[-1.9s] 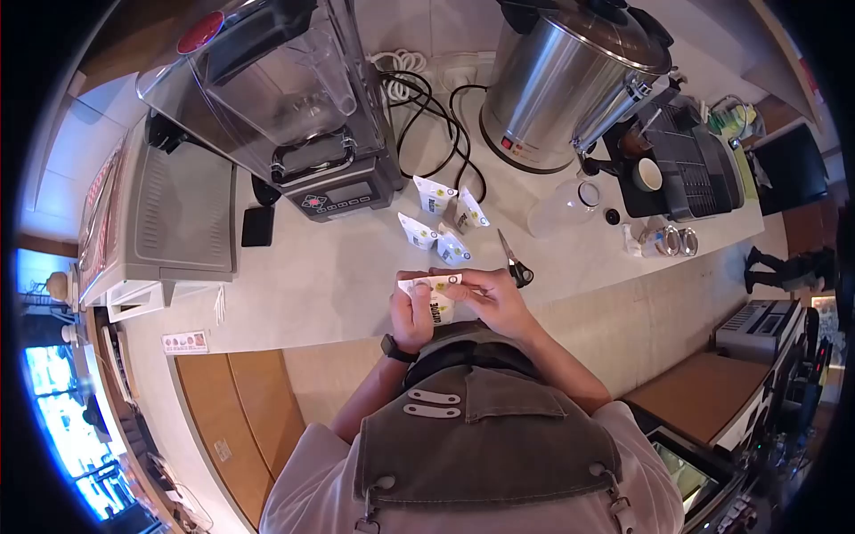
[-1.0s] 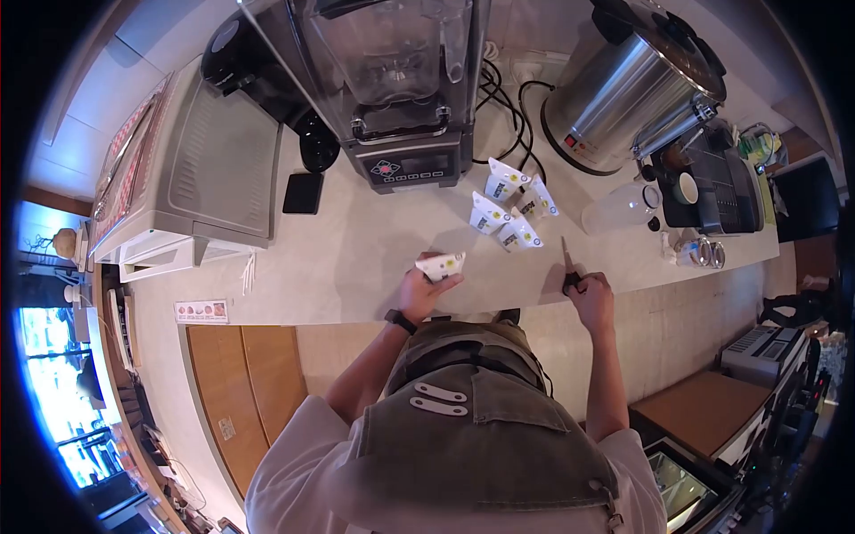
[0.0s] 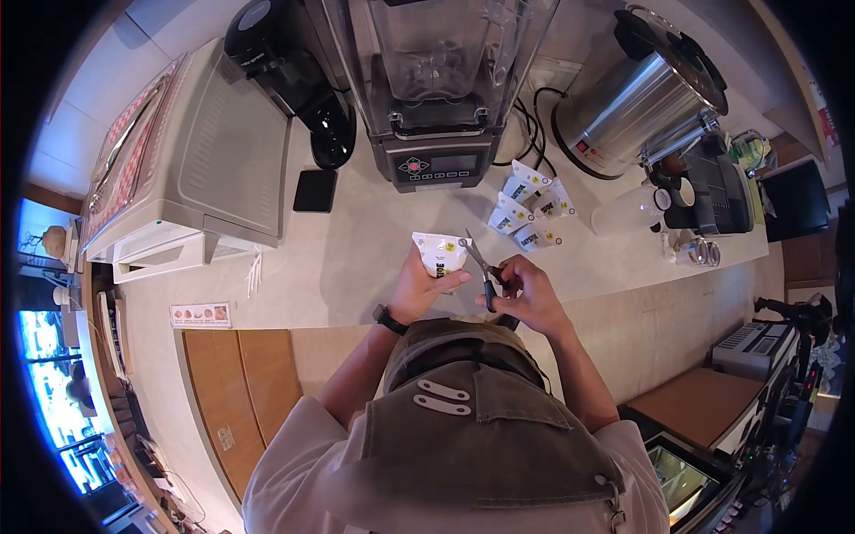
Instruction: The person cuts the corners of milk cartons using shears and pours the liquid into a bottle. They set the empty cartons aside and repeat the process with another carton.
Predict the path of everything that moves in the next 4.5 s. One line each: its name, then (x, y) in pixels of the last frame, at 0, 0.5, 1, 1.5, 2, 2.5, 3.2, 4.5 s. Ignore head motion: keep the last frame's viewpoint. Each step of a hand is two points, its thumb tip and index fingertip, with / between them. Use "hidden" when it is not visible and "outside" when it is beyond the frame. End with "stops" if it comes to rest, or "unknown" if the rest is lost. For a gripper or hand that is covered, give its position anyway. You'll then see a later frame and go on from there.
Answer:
white Oatside milk carton: (440, 255) (444, 255) (443, 253) (440, 254) (418, 248) (590, 288) (702, 258) (638, 245)
clear plastic bottle: (629, 211) (629, 211) (629, 211) (629, 211) (629, 211) (629, 211) (641, 220) (541, 286)
left hand: (464, 273)/(450, 250) (471, 280)/(455, 250) (463, 272)/(445, 241) (458, 268)/(440, 235) (440, 273)/(415, 228) (584, 324)/(602, 267) (646, 245)/(634, 197) (527, 326)/(516, 259)
right hand: (482, 303)/(510, 285) (488, 300)/(513, 285) (491, 296)/(503, 287) (492, 293)/(504, 287) (491, 288)/(486, 285) (579, 332)/(572, 263) (689, 283)/(693, 245) (654, 253)/(652, 221)

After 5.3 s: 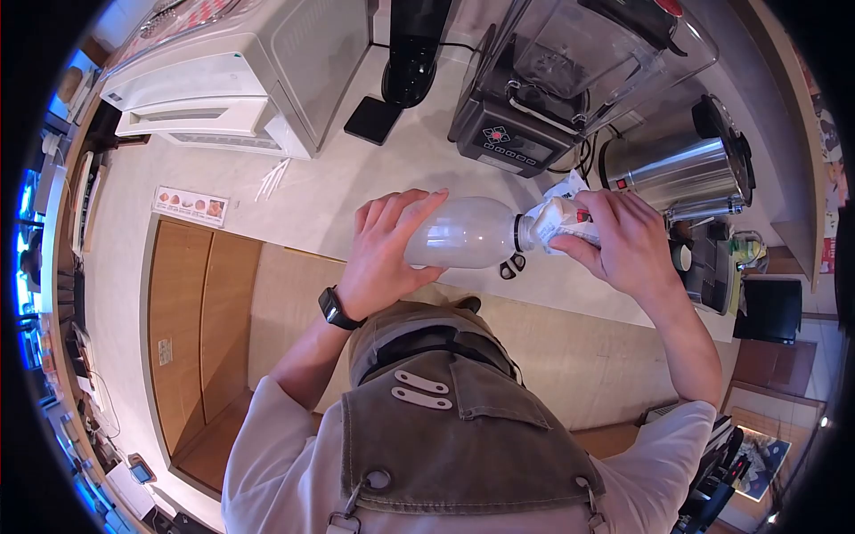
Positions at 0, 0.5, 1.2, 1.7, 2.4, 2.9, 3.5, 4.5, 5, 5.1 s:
white Oatside milk carton: (564, 224) (570, 221) (537, 229) stops
right hand: (555, 249)/(581, 199) (562, 243)/(590, 194) (523, 245)/(548, 217) stops

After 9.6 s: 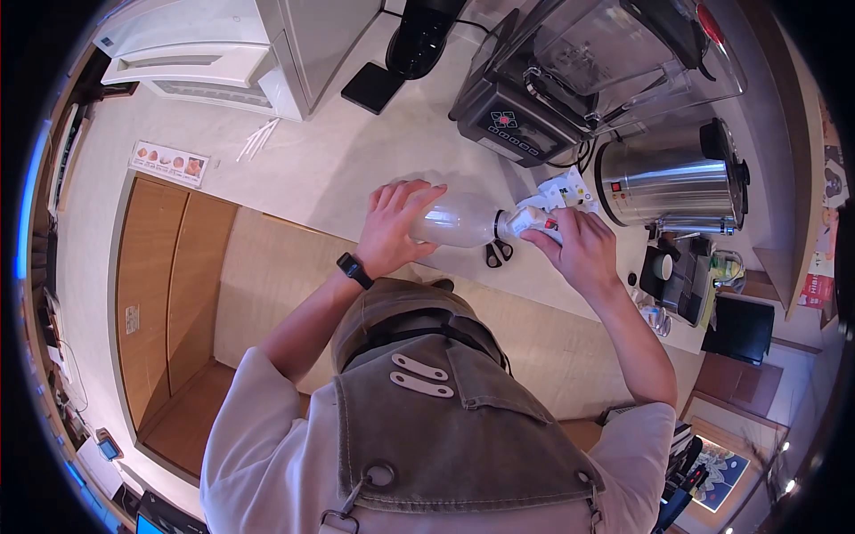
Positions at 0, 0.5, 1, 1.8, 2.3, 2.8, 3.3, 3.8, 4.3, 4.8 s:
white Oatside milk carton: (536, 222) (535, 217) (534, 217) (569, 283) (619, 270) stops
black-handled scissors: (497, 250) (497, 250) (497, 250) (497, 250) (497, 250) (503, 261) (528, 271) (523, 271) (576, 297) (598, 286)
clear plastic bottle: hidden (455, 218) (454, 216) (434, 183) (447, 184) stops
white Oatside milk carton: hidden hidden hidden (560, 237) (560, 237) (560, 235) (581, 260) (504, 269) (527, 266) (547, 281)
right hand: (522, 237)/(552, 216) (522, 233)/(554, 219) (523, 228)/(552, 216) (558, 285)/(571, 277) (604, 286)/(612, 293) (495, 275)/(505, 263) (523, 289)/(533, 272) (531, 288)/(537, 274) (570, 313)/(560, 307) (578, 282)/(586, 279)

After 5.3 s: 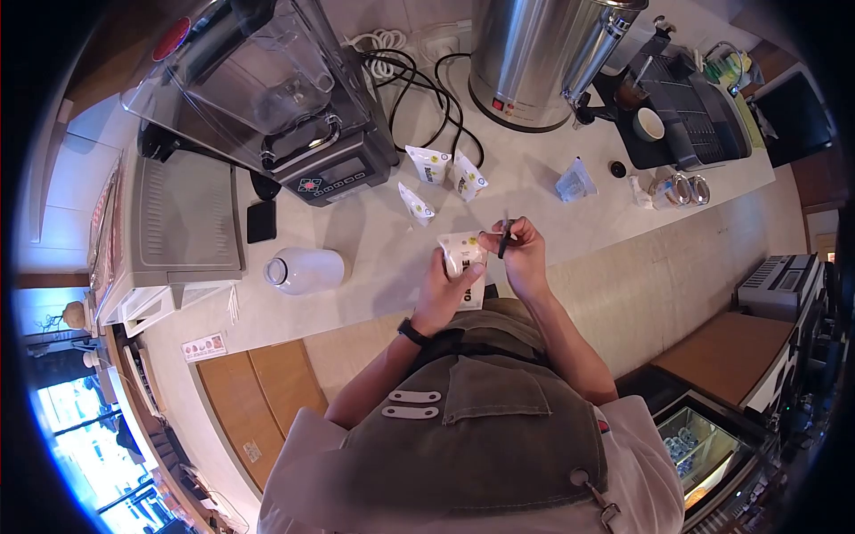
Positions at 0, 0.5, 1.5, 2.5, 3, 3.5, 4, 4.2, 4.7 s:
black-handled scissors: (505, 235) (507, 265) (495, 272) (516, 256) (501, 238) (498, 230) (513, 241) stops
clear plastic bottle: (306, 270) (306, 270) (306, 270) (306, 270) (306, 270) (306, 270) (306, 272) (315, 269) (375, 275)
white Oatside milk carton: (464, 266) (446, 255) (455, 257) (439, 252) (421, 265) (421, 266) (431, 261) (433, 260) (449, 247)
left hand: (472, 260)/(460, 250) (454, 245)/(449, 235) (474, 269)/(460, 241) (459, 274)/(436, 236) (434, 285)/(413, 242) (424, 287)/(407, 249) (345, 285)/(300, 269) (346, 280)/(306, 258) (381, 300)/(351, 258)
right hand: (482, 239)/(502, 236) (489, 288)/(516, 277) (480, 294)/(515, 286) (504, 282)/(515, 247) (519, 238)/(514, 230) (505, 253)/(499, 240) (426, 290)/(414, 249) (425, 291)/(417, 250) (429, 283)/(434, 230)

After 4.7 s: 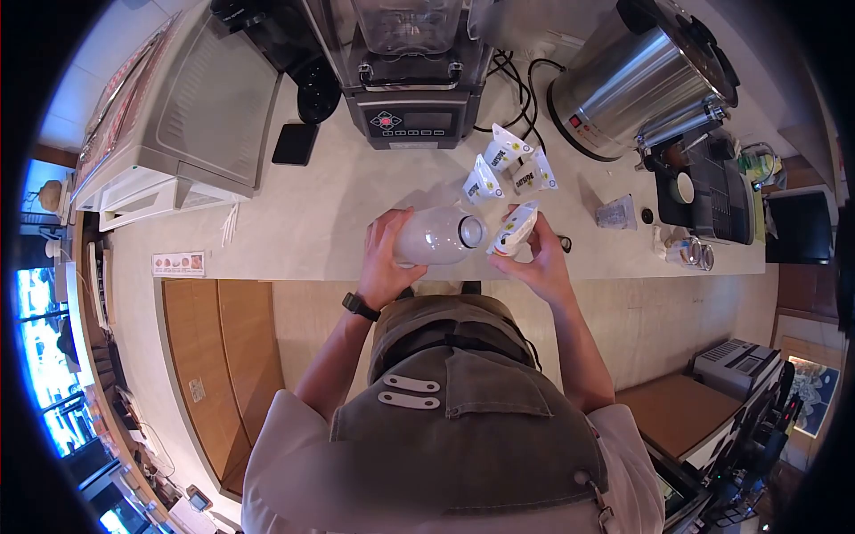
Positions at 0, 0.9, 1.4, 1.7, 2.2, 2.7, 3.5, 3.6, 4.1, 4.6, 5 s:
right hand: (492, 261)/(509, 212) (538, 240)/(522, 193) (529, 245)/(526, 196) (522, 237)/(529, 199) stops

